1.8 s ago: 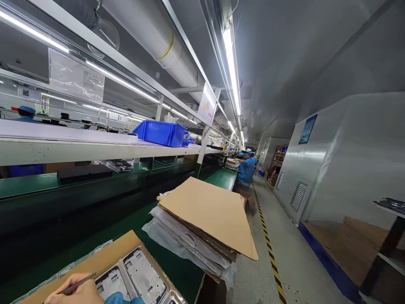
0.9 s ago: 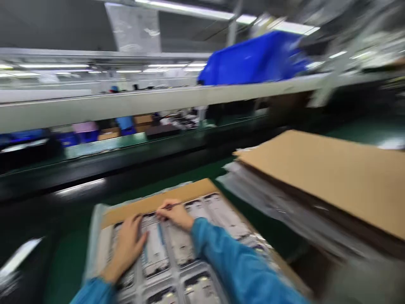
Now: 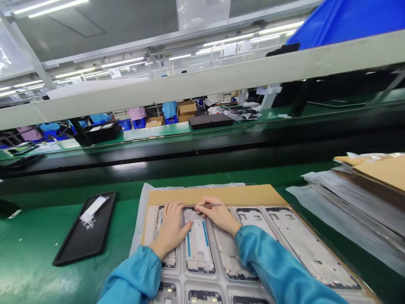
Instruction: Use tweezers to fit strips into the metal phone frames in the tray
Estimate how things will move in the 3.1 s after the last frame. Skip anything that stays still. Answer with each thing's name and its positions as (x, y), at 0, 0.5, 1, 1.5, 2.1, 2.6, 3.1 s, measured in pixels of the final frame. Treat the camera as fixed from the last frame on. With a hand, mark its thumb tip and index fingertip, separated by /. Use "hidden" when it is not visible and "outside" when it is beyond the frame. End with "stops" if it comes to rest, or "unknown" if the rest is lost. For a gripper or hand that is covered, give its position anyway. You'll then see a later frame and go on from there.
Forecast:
metal tweezers: (209, 206) (210, 206) (215, 202) stops
left hand: (189, 222)/(186, 208) (187, 221)/(190, 209) (186, 222)/(188, 212) (127, 220)/(132, 212) (85, 227)/(88, 229) (87, 224)/(87, 227) (82, 226)/(84, 226)
right hand: (195, 207)/(199, 211) (197, 207)/(200, 211) (200, 201)/(203, 205) stops

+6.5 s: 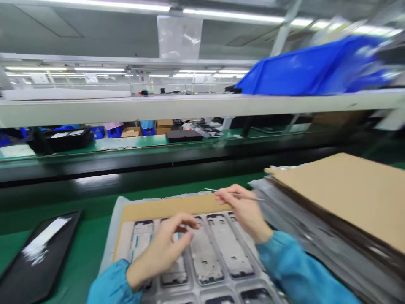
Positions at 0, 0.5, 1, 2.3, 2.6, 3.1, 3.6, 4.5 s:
metal tweezers: (235, 196) (227, 210) (227, 208) (199, 217) (199, 218) (199, 218) (202, 216) (194, 210)
metal phone frame: (204, 252) (196, 245) (193, 242) (193, 258) stops
right hand: (213, 196)/(216, 198) (217, 210)/(216, 206) (219, 208)/(216, 209) (188, 220)/(191, 223) (188, 221)/(191, 224) (188, 221)/(190, 225) (187, 221)/(189, 223) (181, 211)/(181, 214)

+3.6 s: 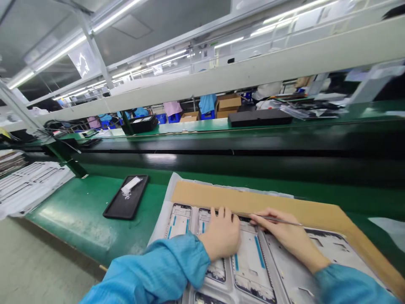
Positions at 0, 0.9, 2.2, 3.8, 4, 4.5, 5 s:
metal tweezers: (275, 220) (262, 210) (266, 210) (388, 226) (343, 222) (324, 224) (368, 247)
metal phone frame: (294, 274) (294, 274) (294, 274) (294, 274) (285, 261) (293, 270) (301, 279)
left hand: (237, 235)/(232, 219) (126, 198)/(125, 199) (127, 207)/(126, 207) (271, 241)/(279, 230) outside/(320, 293) unknown
right hand: (249, 217)/(251, 221) (242, 204)/(241, 207) (244, 206)/(244, 209) (320, 208)/(325, 220) (312, 204)/(310, 211) (329, 202)/(308, 212) (246, 231)/(263, 250)

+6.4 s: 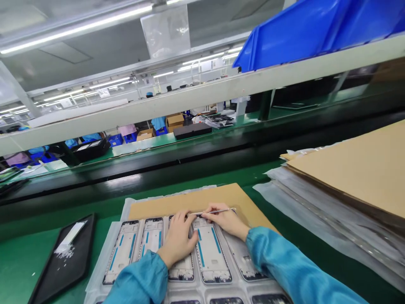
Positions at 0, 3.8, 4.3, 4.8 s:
left hand: (194, 233)/(197, 218) outside outside outside

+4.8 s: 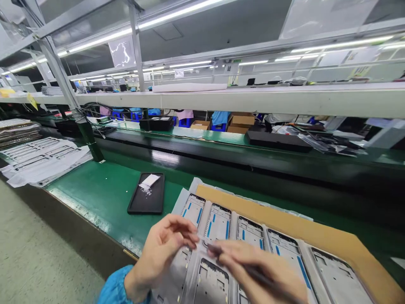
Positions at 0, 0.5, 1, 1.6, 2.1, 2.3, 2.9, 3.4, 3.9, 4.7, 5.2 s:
metal tweezers: hidden (243, 233) (242, 233) (204, 255) (202, 258) (203, 261) (203, 260) (201, 258) stops
metal phone frame: (176, 274) (176, 277) (166, 270) (174, 286) (174, 288) (174, 291) (173, 289) stops
left hand: (184, 235)/(187, 230) (182, 274)/(184, 243) (164, 249)/(168, 228) (172, 251)/(177, 240) (171, 255)/(179, 244) (170, 257)/(180, 246) (164, 260)/(180, 245) (165, 259)/(179, 246) (161, 261)/(177, 244) (164, 259)/(178, 244) (164, 258)/(179, 244)

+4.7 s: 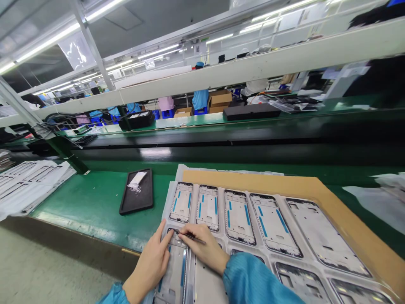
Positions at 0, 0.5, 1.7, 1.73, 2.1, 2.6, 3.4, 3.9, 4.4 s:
metal tweezers: (190, 236) (191, 236) (196, 233) (196, 234) (201, 239) (199, 240) (193, 239) (193, 238) (200, 229)
metal phone frame: (171, 270) (171, 270) (173, 273) (173, 272) (177, 276) (178, 276) (174, 275) (172, 275) (172, 269)
left hand: (162, 247)/(173, 231) (161, 247)/(173, 230) (163, 244)/(166, 226) (164, 245)/(166, 226) (168, 248)/(170, 229) (167, 254)/(178, 233) (162, 253)/(174, 231) stops
right hand: (180, 236)/(181, 241) (180, 234)/(181, 240) (183, 233)/(184, 240) (184, 233)/(185, 241) (185, 234)/(189, 244) (185, 235)/(189, 245) (184, 235)/(185, 244) (184, 234)/(186, 243) (185, 226)/(186, 232)

